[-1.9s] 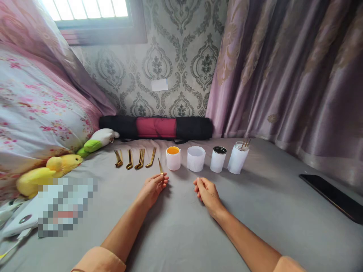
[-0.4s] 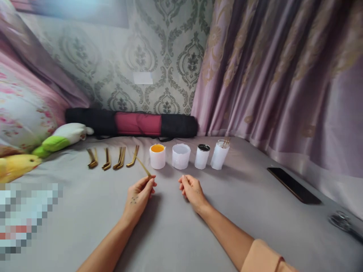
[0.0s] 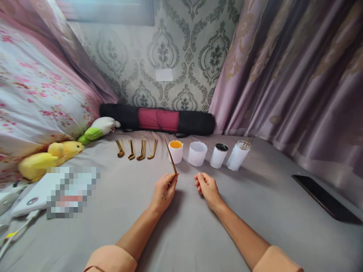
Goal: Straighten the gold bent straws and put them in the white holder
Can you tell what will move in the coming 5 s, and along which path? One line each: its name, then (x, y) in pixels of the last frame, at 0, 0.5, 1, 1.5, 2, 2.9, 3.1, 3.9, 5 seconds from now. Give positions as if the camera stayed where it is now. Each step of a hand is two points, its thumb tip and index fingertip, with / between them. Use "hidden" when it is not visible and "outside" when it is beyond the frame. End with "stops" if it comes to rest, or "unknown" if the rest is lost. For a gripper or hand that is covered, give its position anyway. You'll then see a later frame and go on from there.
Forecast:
gold bent straw: (171, 156) (179, 156) (195, 162) (199, 172) (198, 174) (202, 173) (204, 172) (205, 176) (208, 176)
left hand: (177, 179)/(181, 175) (181, 183)/(185, 175) (189, 188)/(195, 180) (187, 190)/(194, 185) (186, 189)/(192, 186) (189, 189)/(191, 187) (193, 189)/(193, 186) stops
right hand: (198, 174)/(195, 179) (199, 173)/(194, 180) (201, 172)/(195, 179) (204, 172)/(196, 175) (204, 170)/(197, 174) (199, 173)/(196, 176) (201, 173)/(197, 176) (207, 172)/(203, 176) (232, 159)/(225, 164)

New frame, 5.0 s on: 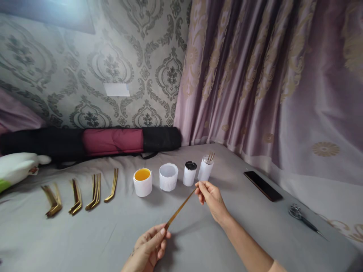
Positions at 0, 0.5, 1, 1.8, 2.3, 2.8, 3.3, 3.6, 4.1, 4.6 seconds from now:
gold bent straw: (181, 207) (196, 195) (218, 172) (230, 151) (224, 148) (217, 147) (212, 151) (210, 153) stops
left hand: (168, 231)/(168, 225) (159, 227)/(161, 223) stops
right hand: (201, 182)/(196, 187) (217, 174)/(212, 177) (240, 155)/(236, 158) (249, 135)/(247, 138) (240, 129)/(238, 133) (227, 131)/(226, 134) (216, 137)/(214, 140) (213, 140)/(211, 142) (211, 144)/(210, 145) (210, 146)/(209, 147)

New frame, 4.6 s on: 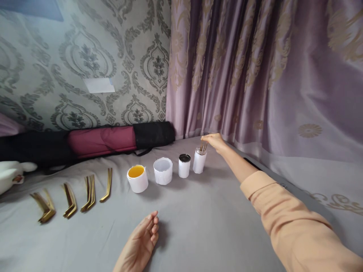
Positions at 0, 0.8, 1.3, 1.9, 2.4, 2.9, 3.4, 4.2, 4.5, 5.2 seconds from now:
right hand: (202, 137)/(201, 138) (201, 140)/(201, 141) (200, 141)/(201, 141) (201, 141)/(201, 141) (202, 140)/(201, 141) (206, 139)/(204, 140) (216, 137)/(214, 137) (224, 157)/(221, 159) (207, 169)/(205, 172) (171, 187)/(171, 194)

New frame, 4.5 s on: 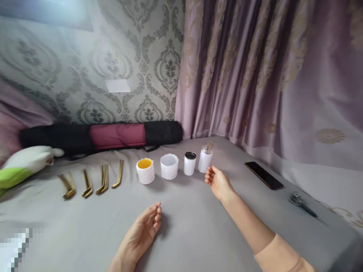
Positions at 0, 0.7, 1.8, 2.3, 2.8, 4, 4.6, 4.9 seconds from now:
left hand: (158, 209)/(159, 204) (156, 209)/(158, 204) (137, 192)/(134, 194) (117, 191)/(119, 189) (111, 185)/(115, 183) (117, 182)/(118, 180) stops
right hand: (212, 167)/(210, 169) (176, 181)/(175, 188) (172, 186)/(172, 193) stops

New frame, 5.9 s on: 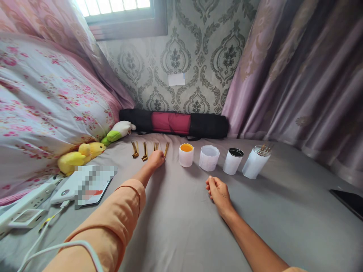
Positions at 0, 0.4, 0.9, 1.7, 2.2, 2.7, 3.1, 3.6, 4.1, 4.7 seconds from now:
gold bent straw: hidden hidden hidden (167, 150) (169, 152) (171, 154) (171, 159) (173, 163) (174, 162) (173, 155)
left hand: (164, 158)/(165, 159) (164, 157)/(165, 158) (164, 157)/(164, 157) (168, 154)/(168, 155) (171, 156)/(170, 155) (175, 160)/(175, 158) (177, 165)/(178, 164) (181, 171)/(182, 168) (182, 171)/(184, 169) (184, 176)/(184, 170)

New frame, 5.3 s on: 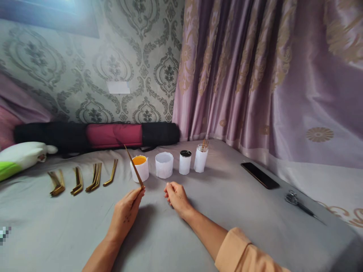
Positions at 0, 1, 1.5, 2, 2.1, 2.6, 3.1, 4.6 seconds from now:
gold bent straw: (134, 166) (155, 167) (161, 172) (166, 176) (167, 177) (168, 179) (169, 180) (171, 180)
left hand: (144, 196)/(147, 190) (144, 198)/(149, 190) (144, 197)/(148, 190) (145, 198)/(149, 194) (145, 199)/(149, 194) (145, 198)/(149, 195) (144, 196)/(148, 193) (154, 201)/(158, 199)
right hand: (167, 183)/(165, 192) (166, 184)/(163, 187) (162, 187)/(161, 182) (159, 188)/(159, 182) (160, 187)/(160, 182) (163, 183)/(161, 184) (165, 182)/(163, 183) (169, 182)/(166, 185)

